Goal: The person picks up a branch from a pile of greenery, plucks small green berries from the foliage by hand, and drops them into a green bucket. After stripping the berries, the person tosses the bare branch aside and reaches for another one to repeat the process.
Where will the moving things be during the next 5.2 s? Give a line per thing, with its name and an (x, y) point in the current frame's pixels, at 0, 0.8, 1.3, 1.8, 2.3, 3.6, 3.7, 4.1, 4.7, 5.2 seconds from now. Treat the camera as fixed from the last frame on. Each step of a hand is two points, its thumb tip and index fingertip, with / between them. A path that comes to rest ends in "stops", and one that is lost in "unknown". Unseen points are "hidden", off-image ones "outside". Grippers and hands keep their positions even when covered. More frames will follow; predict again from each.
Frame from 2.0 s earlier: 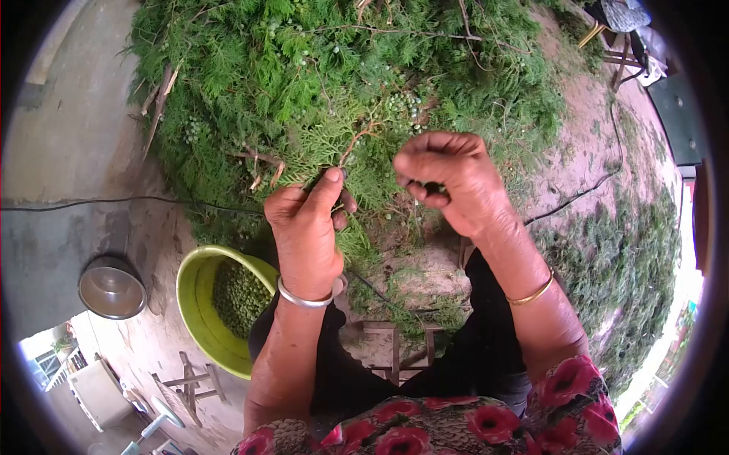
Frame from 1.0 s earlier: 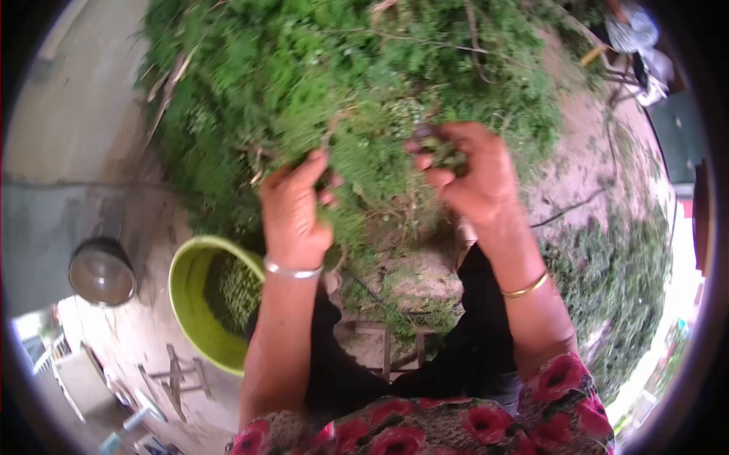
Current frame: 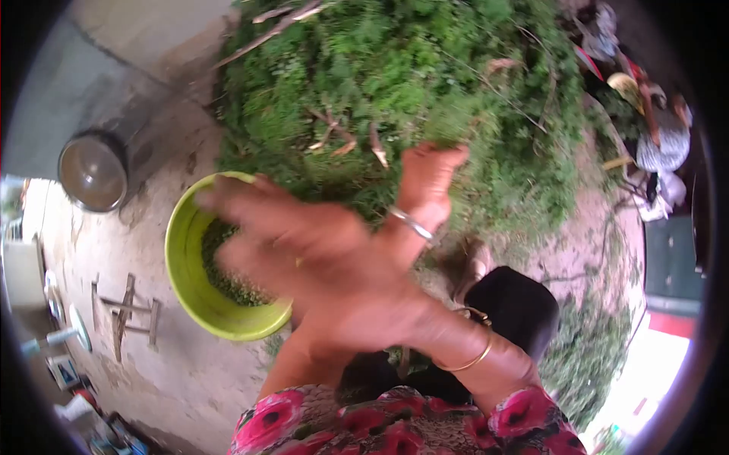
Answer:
large forked cypress branch with reddish stem: hidden (398, 209) (398, 209) (417, 209) (464, 177) (536, 181) (531, 183) (524, 171) (528, 175) (523, 178)
left hand: (456, 149)/(451, 146) (411, 141)/(412, 149) (399, 196)/(395, 199) (388, 196)/(384, 199) (459, 187)/(456, 185) (515, 188)/(515, 176) (511, 199)/(513, 182) (483, 155)/(486, 148) (505, 192)/(501, 166) (514, 188)/(503, 172)
right hand: (275, 246)/(263, 195) (622, 314)/(616, 305) (573, 212)/(561, 213) (549, 210)/(537, 215) (507, 217)/(511, 239) (545, 216)/(541, 200) (540, 212)/(536, 201) (537, 203)/(541, 202) (541, 203)/(547, 206) (531, 209)/(538, 213)

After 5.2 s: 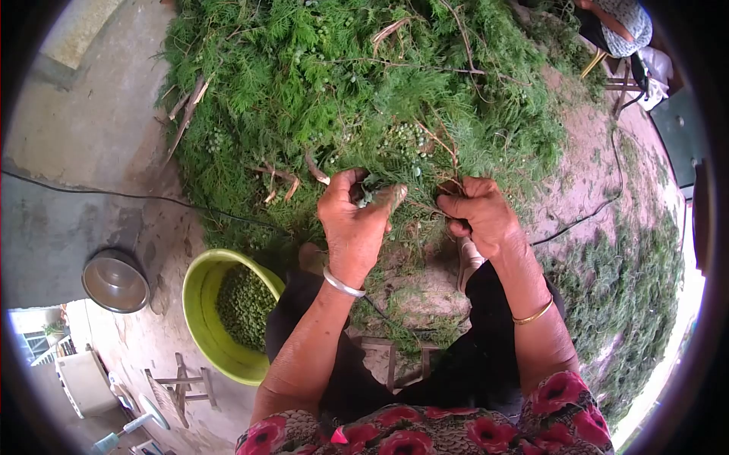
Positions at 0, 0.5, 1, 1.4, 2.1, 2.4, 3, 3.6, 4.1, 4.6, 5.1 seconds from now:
large forked cypress branch with reddish stem: (439, 154) (448, 152) (477, 134) (449, 143) (428, 146) (429, 146) (427, 144) (447, 130) (427, 146) (424, 149) (431, 139)
handful of small green berries: (362, 196) (368, 187) (283, 182) (348, 193) hidden hidden hidden (336, 201) hidden hidden hidden
left hand: (395, 188)/(375, 176) (378, 190)/(376, 186) (264, 172)/(292, 154) (338, 174)/(350, 173) (394, 208)/(386, 207) (399, 194)/(388, 197) (404, 216)/(389, 207) (325, 174)/(342, 180) (384, 206)/(380, 198) (374, 206)/(366, 193) (372, 217)/(371, 193)
right hand: (441, 197)/(452, 198) (456, 190)/(469, 186) (475, 178)/(482, 175) (446, 196)/(456, 201) (449, 223)/(447, 216) (451, 221)/(448, 212) (445, 217)/(443, 209) (451, 209)/(451, 202) (442, 219)/(441, 210) stops

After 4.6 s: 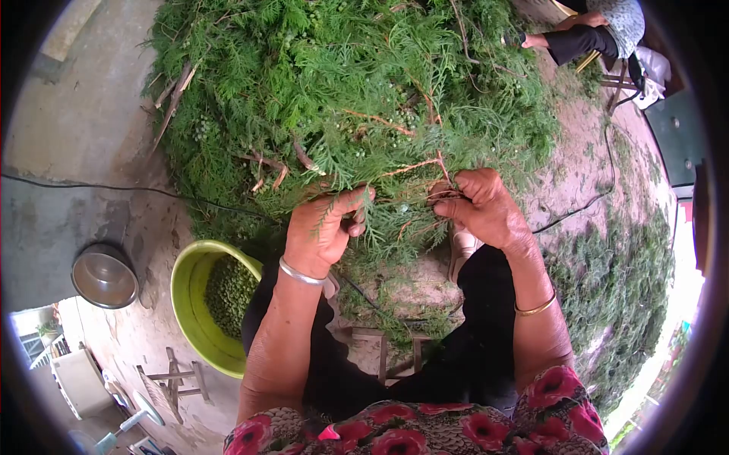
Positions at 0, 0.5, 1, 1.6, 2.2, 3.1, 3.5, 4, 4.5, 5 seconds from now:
large forked cypress branch with reddish stem: (419, 136) (426, 126) (442, 128) (403, 148) (389, 166) (409, 131) (407, 135) (417, 134) (368, 159) (356, 159)
handful of small green berries: hidden hidden (290, 200) hidden hidden hidden hidden (295, 194) (243, 248) (214, 281)
left hand: (368, 195)/(359, 182) (365, 207)/(365, 182) (283, 174)/(289, 171) (377, 222)/(369, 205) (361, 214)/(355, 202) (399, 205)/(391, 198) (395, 207)/(384, 204) (277, 166)/(285, 165) (348, 192)/(349, 176) (340, 191)/(341, 184)
right hand: (438, 209)/(441, 201) (440, 204)/(441, 197) (452, 203)/(452, 199) (431, 221)/(428, 214) (430, 225)/(437, 218) (426, 204)/(426, 200) (427, 211)/(426, 203) (436, 203)/(441, 199) (425, 218)/(427, 214) (429, 216)/(425, 207)

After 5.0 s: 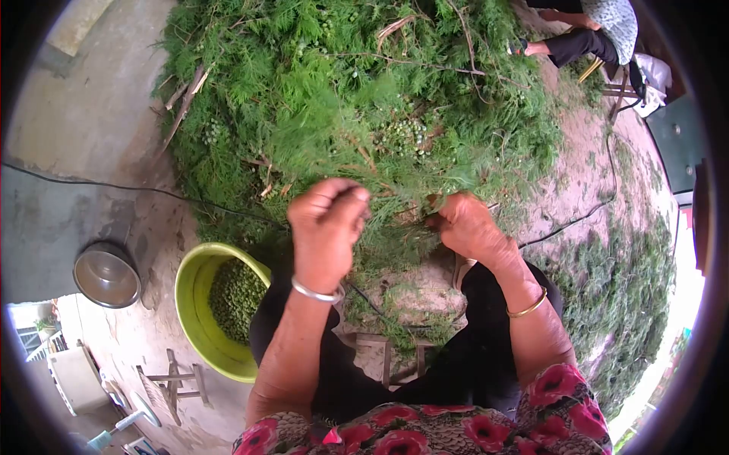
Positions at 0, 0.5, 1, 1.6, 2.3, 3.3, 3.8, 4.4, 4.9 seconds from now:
large forked cypress branch with reddish stem: (369, 165) (451, 150) (473, 126) (456, 139) (422, 147) (495, 146) (448, 133) (384, 180) hidden
handful of small green berries: (224, 281) (204, 302) hidden hidden hidden hidden hidden hidden hidden
left hand: (356, 194)/(357, 187) (194, 290)/(195, 289) (201, 288)/(197, 283) (253, 259)/(245, 241) (388, 230)/(388, 204) (266, 281)/(256, 272) (408, 214)/(410, 199) (350, 225)/(354, 219) (625, 291)/(620, 275)
right hand: (438, 221)/(434, 213) (454, 187)/(451, 189) (450, 200)/(443, 192) (445, 225)/(440, 215) (435, 235)/(431, 226) (489, 164)/(482, 173) (448, 209)/(453, 212) (484, 213)/(488, 216) (478, 248)/(484, 235)

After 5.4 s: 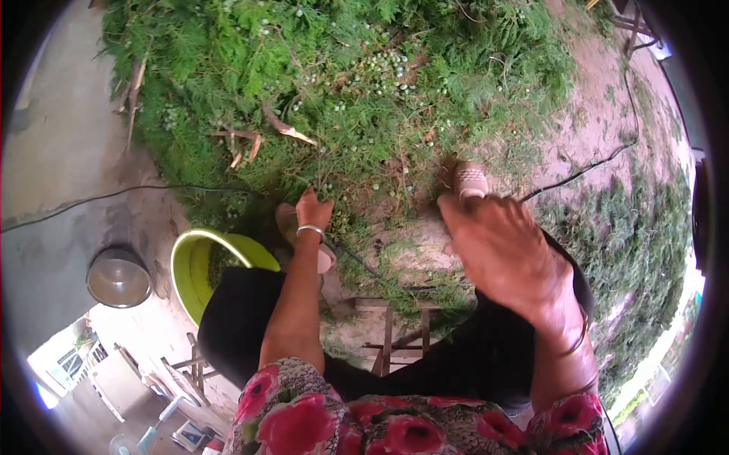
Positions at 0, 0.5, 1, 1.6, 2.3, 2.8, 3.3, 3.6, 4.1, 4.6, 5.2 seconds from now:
thin feathery cypress sprig: (336, 165) (344, 166) (415, 103) (364, 127) (294, 158) (296, 189) (300, 177) (303, 169) (333, 149) (358, 139) (356, 136)
handful of small green berries: hidden hidden hidden hidden hidden hidden (240, 150) (181, 181) (252, 185) (260, 188) (270, 191)
left hand: (332, 200)/(313, 189) (337, 186)/(334, 187) (393, 177)/(401, 182) (202, 146)/(208, 128) (212, 155)/(216, 157) (249, 184)/(248, 185) (258, 157)/(254, 149) (159, 159)/(176, 160) (233, 154)/(258, 134) (311, 166)/(310, 131) (263, 171)/(271, 171)
right hand: (466, 239)/(462, 213) (449, 257)/(434, 219) (425, 115)/(442, 140) (362, 127)/(402, 167) (301, 189)/(322, 192) (304, 229)/(340, 243) (303, 201)/(330, 205) (314, 185)/(364, 208) (346, 161)/(376, 192) (318, 184)/(313, 171) (323, 169)/(340, 183)

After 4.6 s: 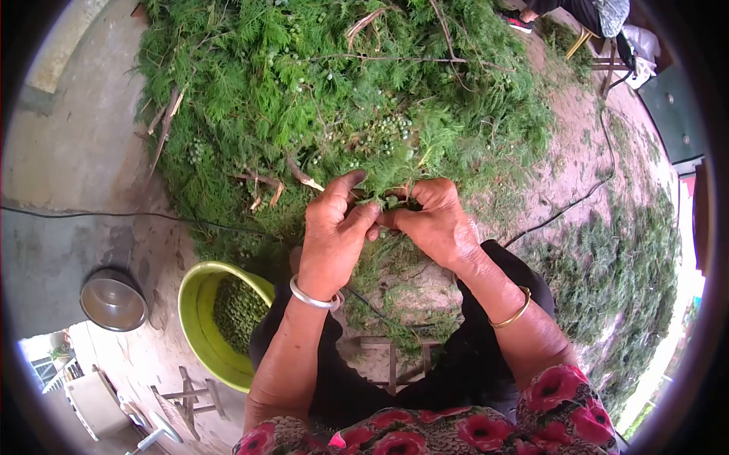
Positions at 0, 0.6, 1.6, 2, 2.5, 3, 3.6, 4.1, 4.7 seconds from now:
thin feathery cypress sprig: (404, 188) (405, 186) (374, 217) (377, 211) (387, 200) (408, 177) (412, 181) (435, 186) (388, 204)
left hand: (376, 203)/(372, 180) (353, 201)/(355, 203) (358, 197)/(356, 199) (298, 182)/(297, 173) (377, 227)/(372, 219) (344, 201)/(354, 194) (357, 210)/(360, 198) (193, 294)/(183, 287) (385, 252)/(385, 247)
right hand: (382, 214)/(377, 206) (389, 204)/(396, 215) (381, 262)/(401, 254) (377, 241)/(397, 246) (390, 231)/(403, 234) (399, 199)/(397, 205) (386, 216)/(390, 221) (444, 168)/(426, 173) (421, 201)/(422, 202)

